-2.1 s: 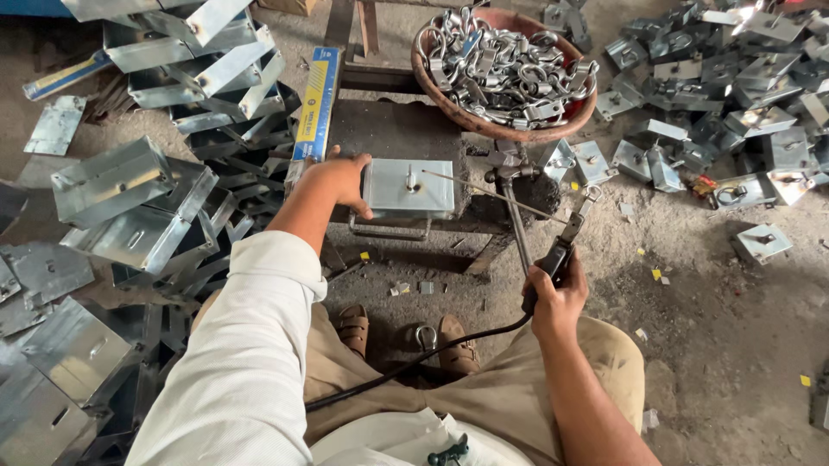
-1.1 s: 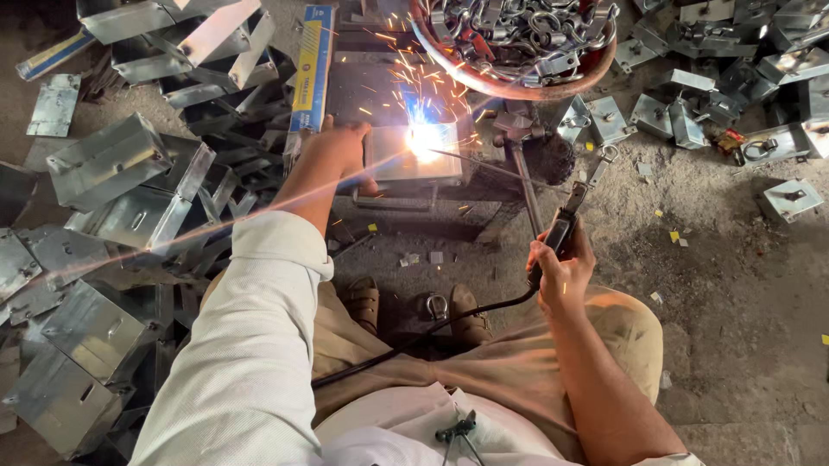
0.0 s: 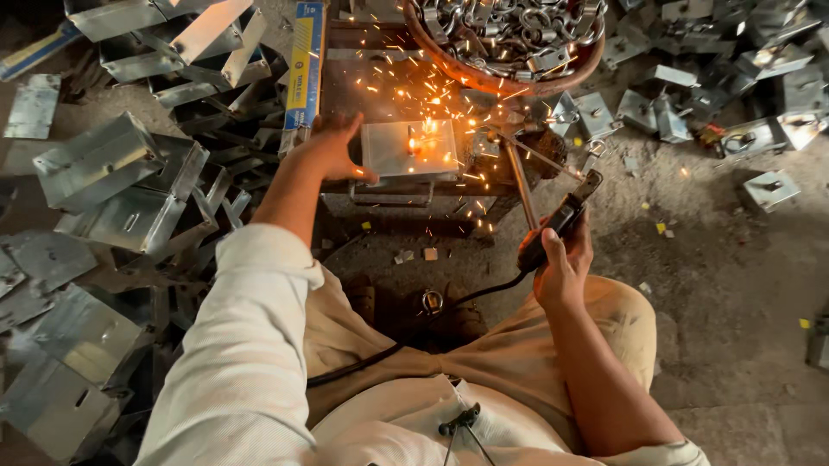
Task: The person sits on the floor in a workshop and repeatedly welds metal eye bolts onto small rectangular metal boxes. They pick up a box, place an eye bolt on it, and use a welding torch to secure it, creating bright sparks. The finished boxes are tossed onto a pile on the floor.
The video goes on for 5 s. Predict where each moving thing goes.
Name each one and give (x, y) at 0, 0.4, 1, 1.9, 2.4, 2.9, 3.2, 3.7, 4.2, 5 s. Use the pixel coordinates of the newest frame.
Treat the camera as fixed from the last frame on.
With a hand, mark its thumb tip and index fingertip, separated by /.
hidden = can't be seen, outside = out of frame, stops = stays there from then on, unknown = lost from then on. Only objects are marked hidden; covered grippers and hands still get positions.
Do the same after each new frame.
galvanized metal box with fitted eye bolt: (409, 149) (409, 149) (409, 149) (409, 149) (409, 149) (409, 149) (409, 149) (409, 149) (404, 128) outside
black welding electrode holder with rod and cable: (557, 227) (417, 287) (345, 282) (341, 270) (342, 269) (341, 268) (370, 269) (678, 285) (629, 338) (657, 382)
left hand: (371, 185)/(363, 107) (291, 125)/(279, 122) (274, 125)/(264, 120) (273, 126)/(265, 126) (272, 127)/(265, 125) (272, 126)/(265, 125) (275, 131)/(245, 121) (374, 196)/(344, 113) (364, 177)/(374, 112) (734, 246)/(746, 187)
right hand: (550, 234)/(562, 212) (428, 303)/(443, 263) (386, 298)/(377, 256) (387, 290)/(381, 248) (388, 289)/(385, 247) (388, 288)/(385, 246) (413, 274)/(418, 241) (740, 272)/(700, 260) (634, 338)/(619, 354) (623, 322)/(618, 343)

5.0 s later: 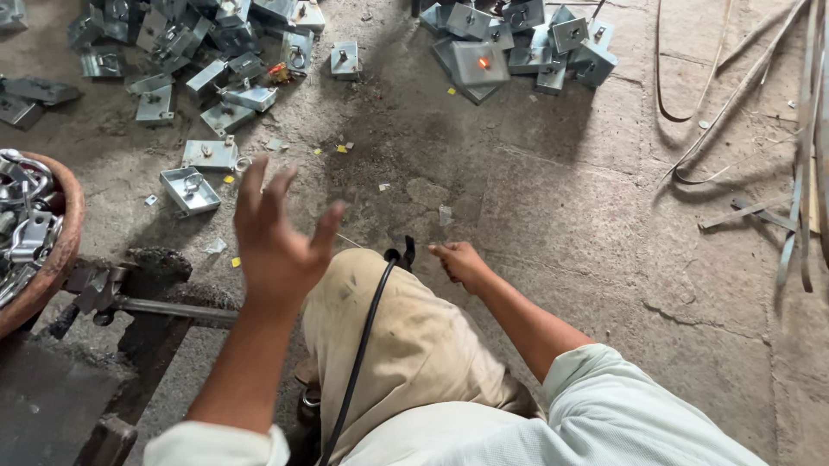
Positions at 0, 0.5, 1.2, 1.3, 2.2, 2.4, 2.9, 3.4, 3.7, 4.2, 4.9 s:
galvanized metal box with slot: hidden hidden outside outside outside outside (156, 450) (170, 442) stops
steel eye bolt ring with flat tab: hidden hidden hidden hidden hidden hidden hidden outside outside (22, 298) (25, 317)
left hand: (340, 207)/(290, 171) (221, 463)/(199, 435) outside outside outside outside outside (72, 371)/(57, 384) (62, 287)/(45, 290) (17, 292)/(6, 300) (47, 303)/(39, 316)
right hand: (432, 246)/(446, 262) (407, 201)/(421, 221) (301, 313)/(316, 302) (293, 310)/(309, 302) (269, 339)/(277, 323) (261, 351)/(269, 340) (271, 358)/(282, 350) (261, 410)/(251, 392) (256, 399)/(241, 390) (246, 389)/(234, 379) (233, 375)/(232, 364)

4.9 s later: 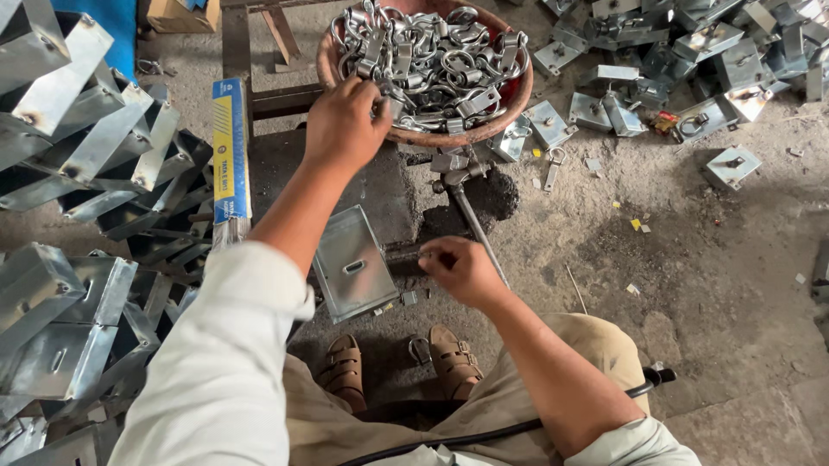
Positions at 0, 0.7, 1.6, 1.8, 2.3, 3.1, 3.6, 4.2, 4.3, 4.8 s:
steel eye bolt ring with flat tab: (378, 106) (396, 275) (334, 246) (333, 245) (337, 246) (336, 246) (341, 237) stops
ball-peen hammer with metal handle: (470, 217) (470, 217) (480, 190) (467, 189) (440, 214) (449, 209) (379, 306) (385, 285) (396, 279) (373, 279)
left hand: (385, 104)/(372, 108) (393, 253)/(415, 265) (338, 212)/(337, 210) (337, 213)/(337, 211) (339, 210)/(338, 211) (332, 213)/(338, 210) (346, 206)/(344, 204) (343, 203)/(343, 203) (340, 205)/(339, 203) (335, 212)/(329, 202)
right hand: (424, 261)/(425, 252) (423, 294)/(416, 231) (490, 230)/(501, 207) (480, 231)/(489, 207) (456, 261)/(466, 232) (473, 289)/(481, 268) (420, 343)/(426, 299) (426, 315)/(425, 293) (428, 314)/(426, 293) (422, 302)/(424, 282)

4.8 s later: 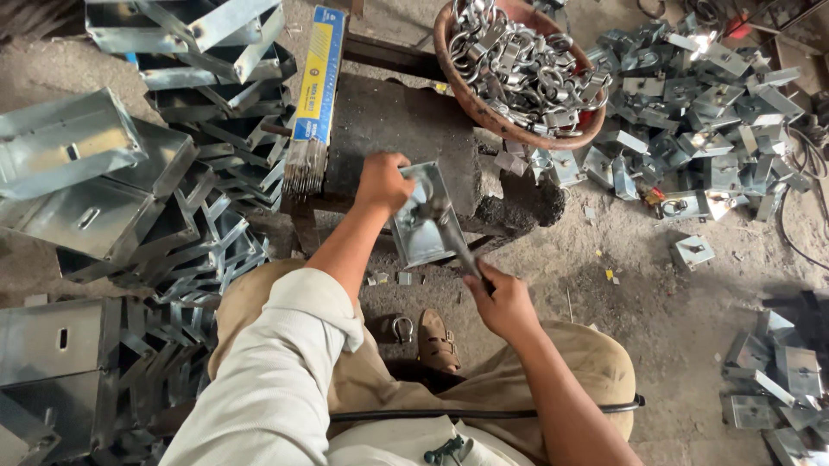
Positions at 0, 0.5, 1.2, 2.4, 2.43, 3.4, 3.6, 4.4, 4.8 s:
black welding electrode holder with rod and cable: (639, 401) (639, 401) hidden (585, 284) (569, 282) (514, 287) (506, 289) stops
galvanized metal box with slot: (422, 215) (448, 185) (414, 187) (421, 171) stops
steel eye bolt ring with flat tab: (417, 201) (440, 187) (406, 170) (409, 159) stops
ball-peen hammer with metal handle: (456, 242) (535, 218) (562, 234) stops
left hand: (410, 177)/(407, 166) (428, 172)/(424, 170) (412, 165)/(407, 160) (405, 151)/(406, 147) stops
right hand: (476, 280)/(479, 265) (535, 256)/(546, 234) (589, 301)/(596, 282) (586, 282)/(589, 273) (571, 282)/(580, 272) (502, 279)/(525, 270) (494, 281)/(518, 271) (491, 284)/(515, 267) (488, 283)/(513, 265)

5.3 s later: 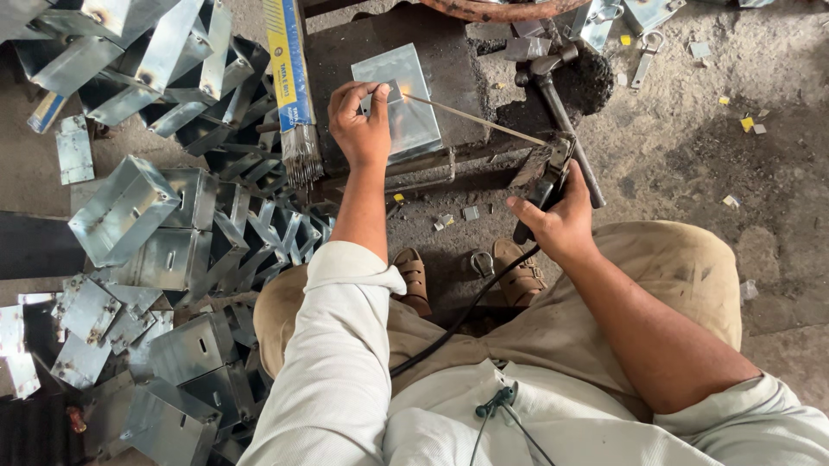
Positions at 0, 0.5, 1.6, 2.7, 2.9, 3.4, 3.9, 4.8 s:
black welding electrode holder with rod and cable: (544, 192) (543, 187) (535, 184) (547, 181) (550, 179) (553, 175) (565, 176) (600, 172)
galvanized metal box with slot: (396, 100) (396, 100) (396, 100) (396, 100) (396, 100) (396, 100) (379, 113) (390, 112)
steel eye bolt ring with flat tab: (391, 92) (390, 91) hidden (385, 94) (382, 93) (380, 95) (375, 99) (391, 135)
left hand: (386, 89)/(377, 89) (384, 87)/(374, 89) (375, 92)/(363, 93) (375, 92)/(368, 86) (373, 91)/(369, 85) (368, 93)/(366, 86) (444, 145)/(356, 132) (353, 174)/(417, 147)
right hand: (511, 198)/(541, 163) (515, 197)/(541, 166) (506, 194)/(533, 171) (519, 182)/(546, 164) (522, 180)/(547, 162) (525, 178)/(550, 159) (543, 168)/(570, 150) (584, 161)/(613, 145)

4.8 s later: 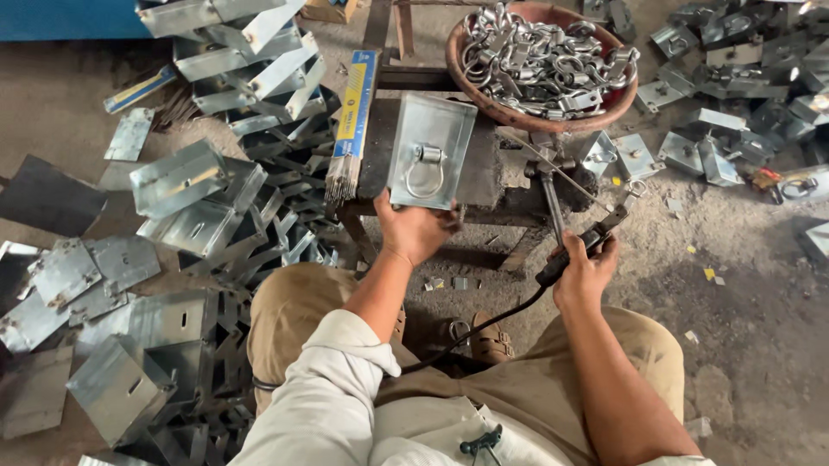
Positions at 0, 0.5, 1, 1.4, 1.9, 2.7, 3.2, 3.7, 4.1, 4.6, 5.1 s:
black welding electrode holder with rod and cable: (580, 246) (559, 233) (551, 232) (554, 235) (557, 234) (553, 234) (561, 234) (402, 271) (409, 259) (399, 255) (398, 250)
steel eye bolt ring with flat tab: (425, 170) (432, 158) hidden hidden hidden hidden (439, 156) (439, 156) hidden hidden hidden
left hand: (385, 190)/(442, 186) (388, 197)/(387, 128) (392, 196)/(391, 133) (395, 197)/(395, 137) (397, 194)/(398, 133) (397, 194)/(396, 133) (444, 201)/(440, 181) (475, 288)/(477, 272) (467, 290)/(469, 275) (468, 296)/(472, 280) (462, 297)/(465, 281)
right hand: (570, 233)/(594, 228) (541, 228)/(560, 218) (532, 226)/(550, 211) (537, 230)/(556, 207) (538, 233)/(558, 211) (535, 232)/(554, 209) (535, 242)/(562, 214) (391, 291)/(400, 249) (399, 277)/(410, 237) (392, 274)/(403, 234) (388, 270)/(401, 231)

